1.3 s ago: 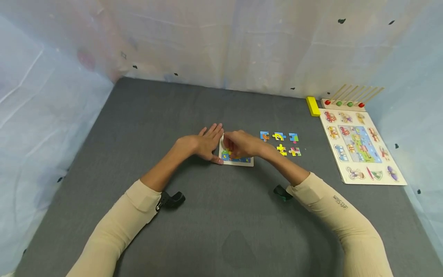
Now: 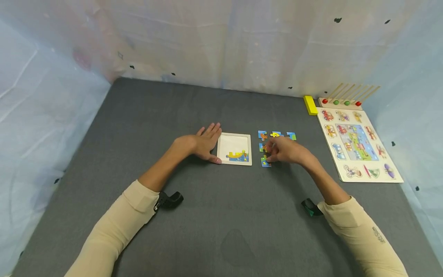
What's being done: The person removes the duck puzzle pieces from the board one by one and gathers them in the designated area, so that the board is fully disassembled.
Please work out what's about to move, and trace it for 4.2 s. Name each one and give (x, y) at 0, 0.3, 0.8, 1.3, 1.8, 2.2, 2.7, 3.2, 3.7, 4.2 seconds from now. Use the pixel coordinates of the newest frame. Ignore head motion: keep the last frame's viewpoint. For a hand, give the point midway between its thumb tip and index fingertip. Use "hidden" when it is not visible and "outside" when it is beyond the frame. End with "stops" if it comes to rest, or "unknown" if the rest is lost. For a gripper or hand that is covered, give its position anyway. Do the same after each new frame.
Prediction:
yellow puzzle piece with blue edge: (233, 156) (233, 156) (233, 156) (233, 156) (233, 156) (234, 156) (245, 146) (282, 161) stops
right hand: (265, 158) (265, 163) (264, 161) (249, 156) (234, 158) (235, 157) (247, 147) (280, 157) (283, 161) (281, 162)

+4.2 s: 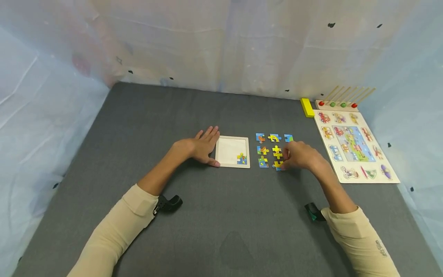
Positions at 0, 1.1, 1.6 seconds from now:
right hand: (279, 164) (240, 158) unknown

